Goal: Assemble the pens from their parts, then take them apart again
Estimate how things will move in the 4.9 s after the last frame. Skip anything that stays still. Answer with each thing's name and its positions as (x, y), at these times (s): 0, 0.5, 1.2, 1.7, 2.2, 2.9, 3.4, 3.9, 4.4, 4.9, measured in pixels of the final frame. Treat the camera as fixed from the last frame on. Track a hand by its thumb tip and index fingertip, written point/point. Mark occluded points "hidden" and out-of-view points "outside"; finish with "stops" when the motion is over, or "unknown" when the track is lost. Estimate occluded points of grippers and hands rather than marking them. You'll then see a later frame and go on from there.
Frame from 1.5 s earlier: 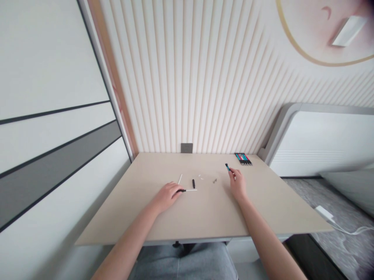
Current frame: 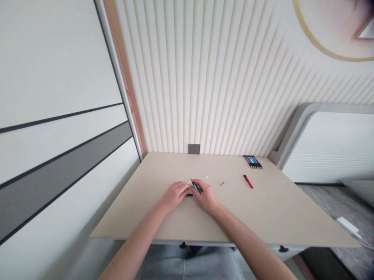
blue pen barrel: (197, 187) (199, 187) (201, 186) (196, 183) (192, 187) (209, 176) (208, 190) stops
left hand: (189, 192)/(192, 189) (185, 187)/(186, 186) (187, 189)/(187, 190) (186, 187)/(186, 189) (184, 186)/(185, 186) (192, 198)/(192, 195) (190, 193)/(190, 192) (187, 191)/(193, 190) stops
right hand: (193, 188)/(191, 182) (196, 189)/(191, 184) (201, 181)/(200, 180) (203, 182)/(203, 180) (197, 191)/(194, 186) (212, 179)/(209, 177) (213, 194)/(207, 191) stops

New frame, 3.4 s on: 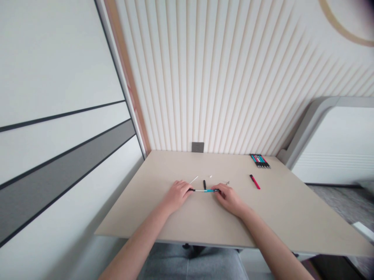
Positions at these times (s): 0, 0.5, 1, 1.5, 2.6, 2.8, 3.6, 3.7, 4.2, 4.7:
blue pen barrel: (212, 191) (211, 189) (212, 188) (211, 190) (207, 182) (207, 182) (209, 181) (208, 181) (205, 183) (199, 185)
black pen grip with white refill: (192, 190) (194, 188) (194, 188) (195, 189) (198, 180) (197, 179) (200, 177) (197, 175) (196, 173) (195, 172)
left hand: (193, 192)/(193, 192) (190, 190)/(196, 189) (189, 190)/(195, 188) (191, 190)/(197, 190) (197, 182)/(203, 179) (199, 183)/(202, 178) (198, 177)/(197, 177) (198, 176)/(197, 174) (195, 171)/(197, 171) (195, 170)/(198, 172)
right hand: (217, 194)/(210, 191) (216, 192)/(210, 189) (217, 191)/(211, 188) (217, 192)/(210, 190) (212, 180)/(211, 189) (212, 179)/(212, 191) (215, 181)/(214, 190) (214, 181)/(214, 192) (210, 185)/(204, 191) (203, 201)/(198, 195)

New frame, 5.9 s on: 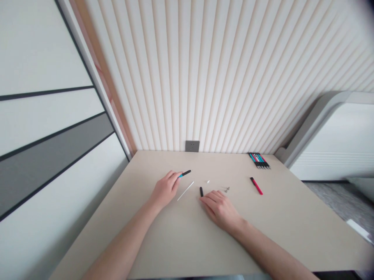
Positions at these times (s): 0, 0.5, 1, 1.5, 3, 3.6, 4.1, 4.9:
blue pen barrel: (179, 177) (182, 180) (182, 179) (183, 179) (198, 191) (198, 194) (195, 198) (194, 198)
black pen grip with white refill: (186, 173) (189, 176) (189, 176) (188, 177) (198, 193) (197, 193) (199, 192) (205, 188)
small silver pen tip: (226, 191) (226, 191) (226, 191) (227, 189) (206, 192) (205, 193) (206, 195) (211, 193)
left hand: (180, 179)/(185, 174) (182, 182)/(186, 179) (182, 182)/(185, 179) (182, 182)/(185, 179) (192, 195)/(200, 191) (192, 195)/(199, 193) (192, 197)/(198, 194) (192, 197)/(191, 191)
right hand: (205, 203)/(200, 202) (229, 180)/(225, 179) (233, 179)/(229, 178) (231, 189)/(225, 187) (208, 192)/(207, 194) (207, 195)/(203, 195) (209, 198)/(205, 197) (212, 199)/(209, 196)

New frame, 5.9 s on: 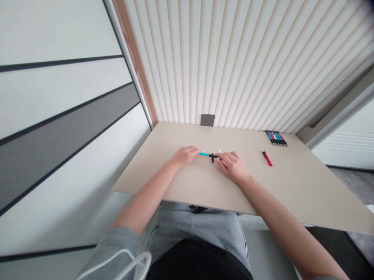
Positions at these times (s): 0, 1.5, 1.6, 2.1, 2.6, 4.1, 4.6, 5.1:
blue pen barrel: (203, 155) (247, 159) (247, 159) (247, 159) (247, 159) (259, 144) (260, 132) (260, 134)
black pen grip with white refill: (213, 156) (239, 152) (239, 152) (239, 152) (239, 152) hidden hidden (263, 139)
red pen barrel: (267, 159) (267, 159) (264, 152) (246, 143) (218, 144) (199, 139) stops
white pen refill: (203, 151) (197, 150) (197, 150) (199, 138) (209, 140) (194, 139) stops
left hand: (200, 156)/(200, 155) (194, 150)/(194, 153) (194, 150)/(193, 153) (197, 142)/(202, 139) (215, 146)/(215, 150) (199, 143)/(197, 147) stops
right hand: (217, 161)/(215, 158) (259, 150)/(259, 148) (262, 152)/(260, 152) (247, 139)/(245, 136) (220, 144)/(220, 138) (263, 147)/(263, 148) (264, 137)/(264, 138) (265, 142)/(263, 142)

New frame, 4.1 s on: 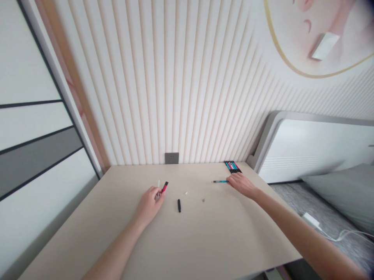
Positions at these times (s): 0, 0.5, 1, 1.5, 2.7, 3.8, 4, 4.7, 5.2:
blue pen barrel: (224, 181) (223, 166) (223, 169) (226, 166) (224, 170) stops
red pen barrel: (164, 189) (164, 189) (165, 190) (166, 191) (173, 202) (171, 199) (166, 196) (170, 199) (173, 201)
white pen refill: (159, 187) (159, 187) (160, 186) (160, 187) (165, 189) (163, 193) (160, 191) (170, 189) (172, 191)
small white pen part: (186, 193) (186, 193) (186, 193) (186, 193) hidden hidden hidden hidden (178, 194)
left hand: (165, 193)/(163, 197) (165, 193)/(163, 197) (166, 194)/(164, 198) (166, 195)/(165, 199) (168, 200)/(170, 201) (167, 195)/(169, 193) (163, 192)/(165, 191) (171, 201)/(176, 198) (177, 203)/(178, 198)
right hand: (228, 183)/(228, 183) (227, 170)/(227, 171) (228, 175)/(228, 175) (228, 171)/(229, 172) (179, 201)/(178, 200) (176, 209)/(173, 204) (183, 200)/(179, 199) (187, 195)/(184, 198) (180, 194)/(178, 195)

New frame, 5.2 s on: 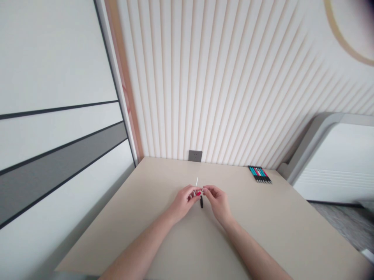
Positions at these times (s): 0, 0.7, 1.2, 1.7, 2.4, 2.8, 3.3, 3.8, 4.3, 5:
red pen barrel: (198, 194) (202, 201) (200, 196) (195, 192) (195, 197) (194, 193) (193, 191) (191, 188) (194, 190) (194, 193)
white pen refill: (196, 184) (202, 190) (210, 189) (202, 188) (201, 196) (200, 193) (202, 195) (196, 187) (199, 188) hidden
black pen grip: (202, 202) (202, 202) (202, 202) (202, 202) (202, 202) (202, 202) (202, 202) (202, 199) (214, 184) (204, 191)
left hand: (201, 196)/(202, 192) (204, 204)/(206, 205) (201, 199)/(203, 197) (198, 195)/(200, 195) (198, 199)/(200, 198) (196, 196)/(199, 195) (196, 198)/(203, 196) (189, 191)/(196, 189) (192, 192)/(198, 191) (197, 195)/(200, 190)
right hand: (205, 189)/(202, 189) (204, 190)/(199, 193) (219, 182)/(214, 184) (206, 192)/(203, 190) (204, 192)/(205, 207) (206, 193)/(204, 193) (206, 193)/(205, 204) (202, 202)/(200, 200) (217, 185)/(218, 183) (207, 194)/(207, 190)

